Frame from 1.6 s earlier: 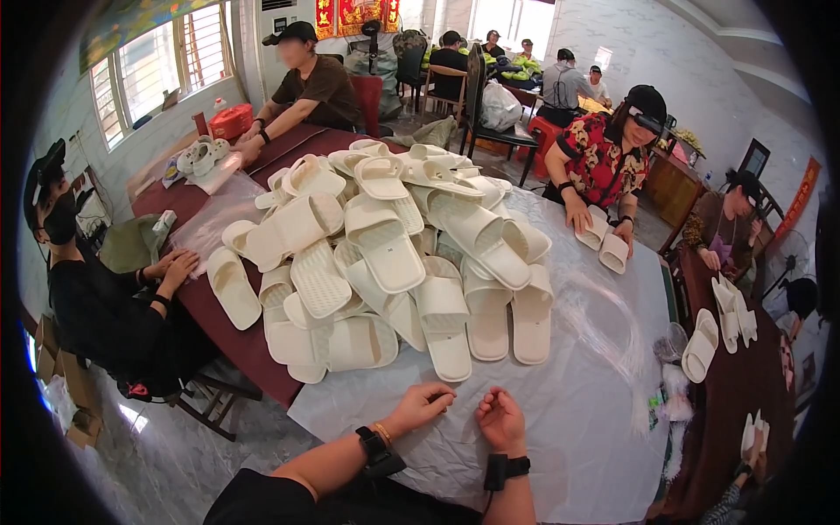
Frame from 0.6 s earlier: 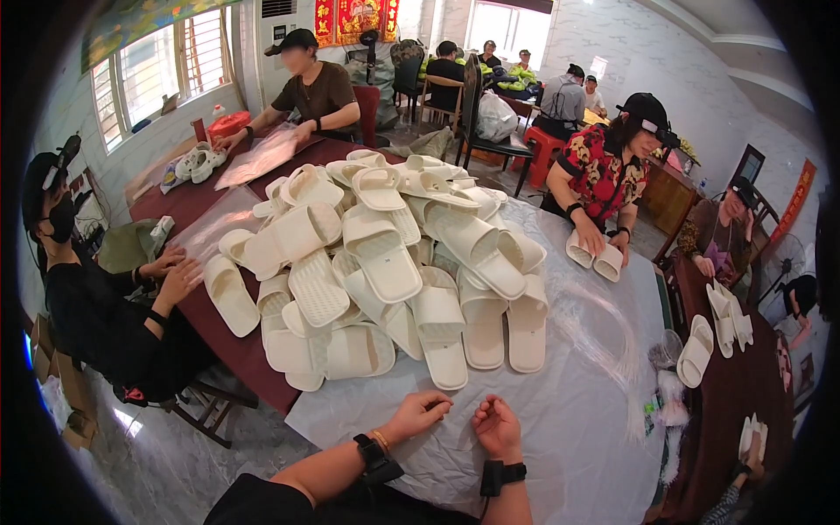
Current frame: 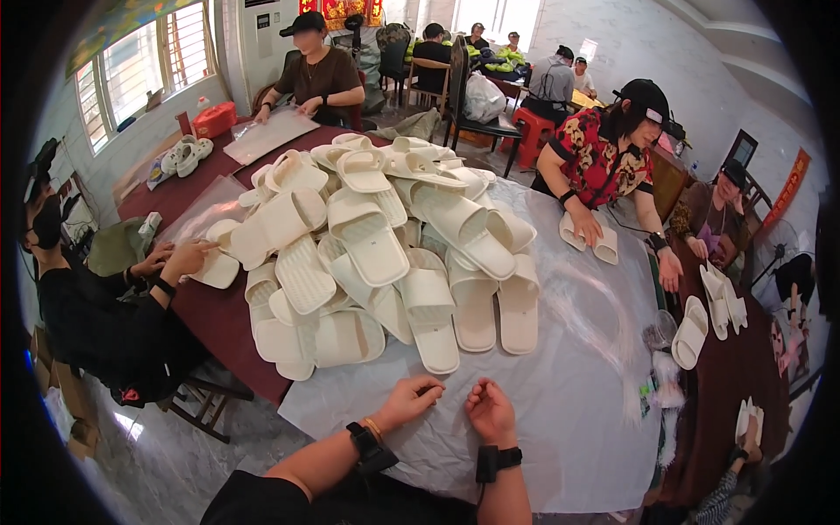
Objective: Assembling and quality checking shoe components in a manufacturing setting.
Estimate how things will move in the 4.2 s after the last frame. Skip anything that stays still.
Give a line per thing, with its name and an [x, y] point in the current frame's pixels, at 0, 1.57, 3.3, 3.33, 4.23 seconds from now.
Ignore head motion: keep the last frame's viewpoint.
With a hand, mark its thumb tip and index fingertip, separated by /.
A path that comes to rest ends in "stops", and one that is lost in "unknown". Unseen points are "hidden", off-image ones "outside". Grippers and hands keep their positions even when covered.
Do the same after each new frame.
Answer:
cream slide slipper: [692, 332] [692, 332] [484, 386] [484, 386] [478, 411]
cream slide slipper: [685, 340] [685, 340] [528, 392] [529, 393] [544, 404]
left hand: [439, 390]/[442, 389] [436, 387]/[439, 388] [428, 383]/[433, 373] [425, 383]/[430, 373] [393, 362]/[398, 364]
right hand: [490, 385]/[483, 382] [490, 382]/[481, 378] [493, 390]/[480, 387] [495, 391]/[480, 388] [538, 412]/[526, 413]

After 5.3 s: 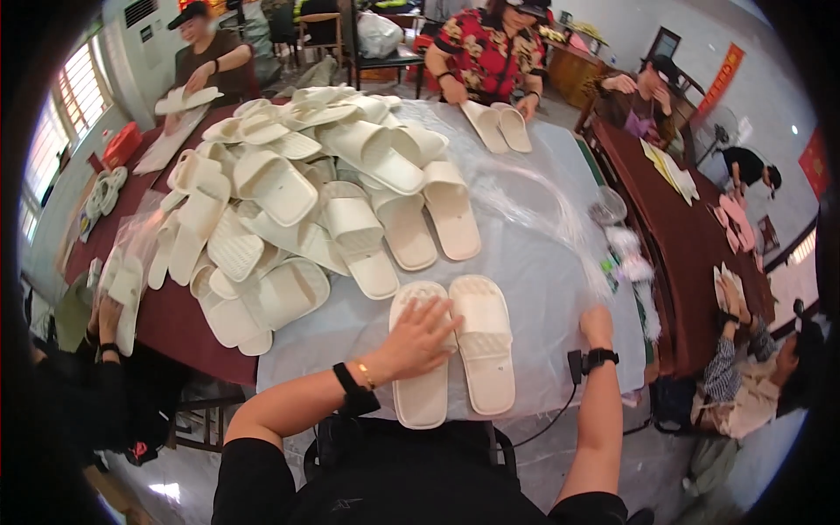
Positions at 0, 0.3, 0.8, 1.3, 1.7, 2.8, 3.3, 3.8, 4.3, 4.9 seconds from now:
thin clear plastic tie string: hidden [565, 314] [489, 351] [488, 347] [491, 365] [441, 381] [416, 337] stops
left hand: [445, 351]/[462, 319] [463, 343]/[484, 319] [481, 359]/[498, 341] [481, 350]/[485, 346] [481, 365]/[487, 365] [435, 359]/[441, 360] [409, 294]/[405, 292] [426, 304]/[426, 301] [417, 283]/[411, 286] [431, 301]/[428, 300]
right hand: [585, 311]/[588, 314] [564, 322]/[564, 319] [490, 362]/[484, 365] [518, 296]/[520, 273] [522, 277]/[522, 257] [443, 405]/[446, 420] [421, 375]/[423, 384] [414, 355]/[418, 362] stops

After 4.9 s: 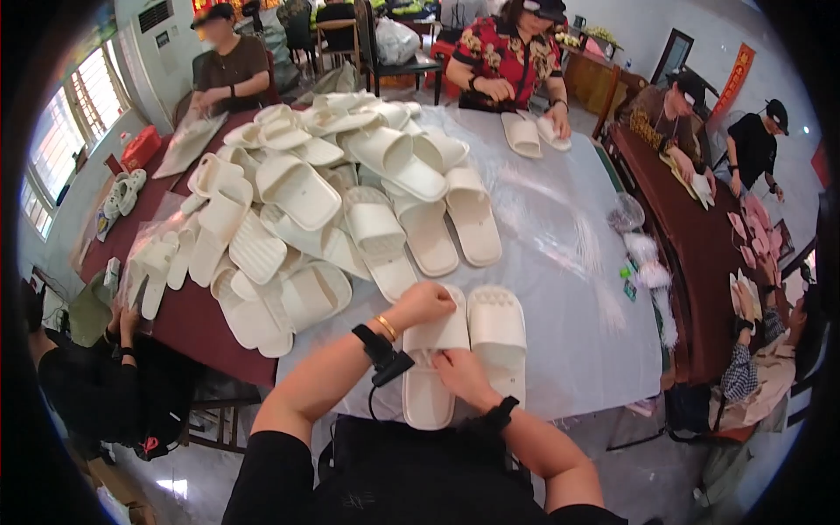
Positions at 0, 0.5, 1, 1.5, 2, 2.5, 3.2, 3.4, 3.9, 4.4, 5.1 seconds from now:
thin clear plastic tie string: [438, 341] [438, 337] [432, 338] [431, 360] [468, 365] [473, 358] [479, 331] [475, 333] [473, 345] [486, 343] [481, 332]
left hand: [451, 306]/[448, 305] [449, 298]/[445, 297] [445, 294]/[439, 294] [441, 290]/[435, 290] [446, 289]/[441, 290] [473, 282]/[470, 282] [481, 290]/[477, 290] [484, 295]/[481, 296] [482, 293]/[478, 295] [481, 292]/[477, 295] [488, 298]/[487, 299]
right hand: [436, 354]/[438, 361] [423, 373]/[427, 363] [417, 380]/[418, 366] [429, 426]/[428, 421] [516, 389]/[509, 384] [493, 395]/[487, 387] [497, 365]/[493, 358] [488, 371]/[483, 362] [483, 401]/[476, 394] [499, 383]/[495, 375] [489, 362]/[483, 355]

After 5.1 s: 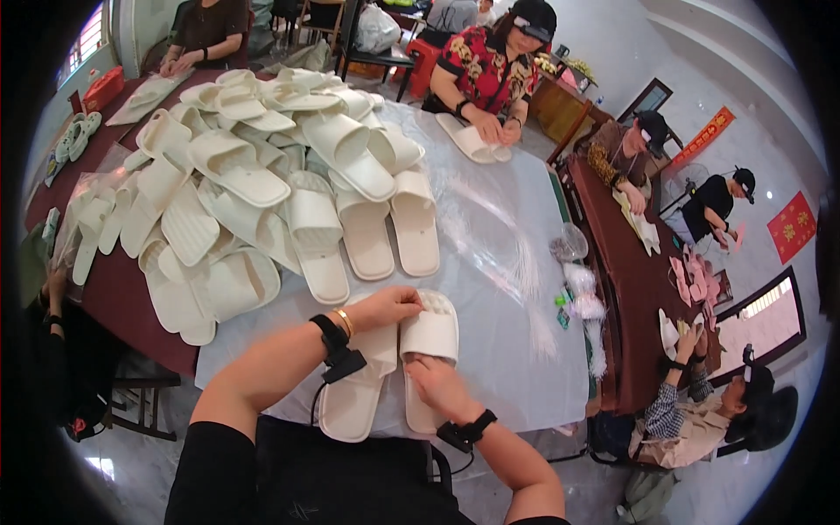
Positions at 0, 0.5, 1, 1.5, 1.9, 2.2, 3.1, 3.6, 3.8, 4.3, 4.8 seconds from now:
thin clear plastic tie string: [409, 345] [416, 314] [410, 307] [413, 309] [412, 306] [412, 306] [426, 296] [415, 296] stops
left hand: [421, 312]/[420, 312] [415, 307]/[412, 308] [408, 297]/[406, 301] [412, 302]/[411, 303] [411, 300]/[409, 303] [411, 299]/[408, 301] [410, 294]/[410, 297] [413, 300]/[414, 303] [412, 301]/[412, 304] [408, 294]/[407, 296] [406, 291]/[405, 295]
right hand: [415, 376]/[410, 368] [403, 385]/[423, 343] [412, 387]/[423, 352] [417, 380]/[427, 350] [423, 377]/[430, 354] [423, 379]/[429, 355] [447, 299]/[445, 286] [417, 292]/[408, 288] stops

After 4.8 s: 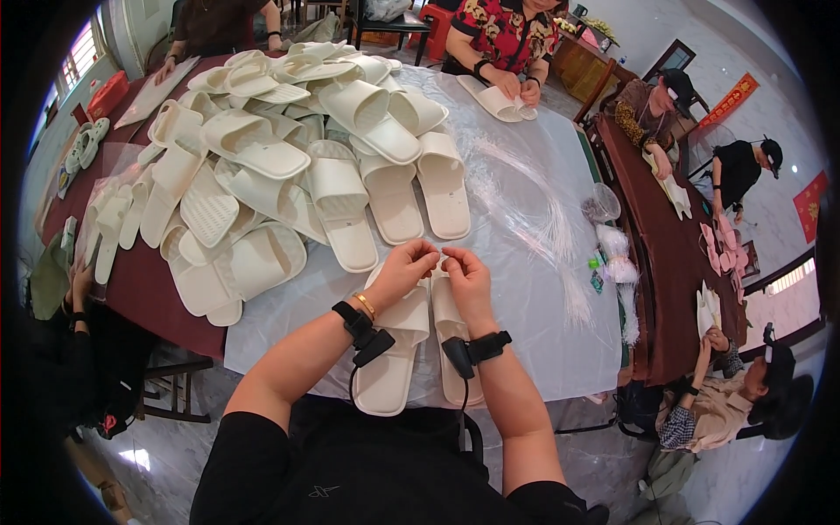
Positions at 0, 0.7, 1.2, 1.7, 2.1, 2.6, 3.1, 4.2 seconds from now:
right hand: [450, 260]/[445, 251] [450, 258]/[447, 257] [451, 258]/[445, 259] [443, 262]/[443, 260] [453, 258]/[449, 262] [453, 260]/[449, 267] [451, 263]/[445, 270] [432, 257]/[427, 263]

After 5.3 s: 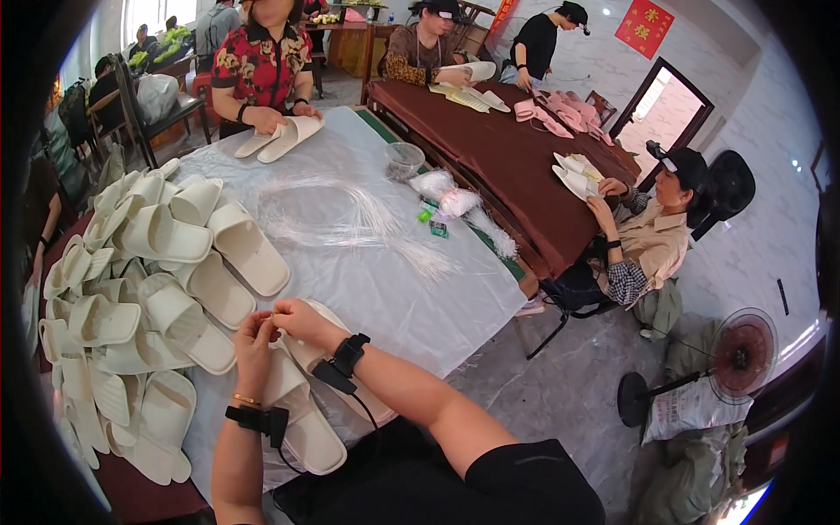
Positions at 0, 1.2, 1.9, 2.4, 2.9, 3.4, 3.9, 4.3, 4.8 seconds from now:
cream slide slipper: [295, 404] [295, 404] [271, 387] [258, 386] [229, 447] [287, 400] [289, 378] [297, 361] [298, 360]
cream slide slipper: [335, 364] [335, 364] [328, 372] [309, 383] [288, 438] [328, 363] [336, 327] [334, 310] [332, 322]
left hand: [268, 320]/[272, 319] [266, 338]/[253, 318] [323, 387]/[286, 368] [290, 389]/[275, 374] [272, 451]/[244, 434] [336, 410]/[304, 389] [334, 377]/[306, 358] [334, 366]/[314, 345] [340, 360]/[311, 342]
right hand: [273, 319]/[276, 325] [282, 307]/[284, 299] [322, 339]/[316, 340] [350, 311]/[341, 317] [307, 393]/[298, 380] [331, 366]/[305, 340] [333, 373]/[331, 338] [320, 363]/[319, 325] [326, 358]/[322, 327]

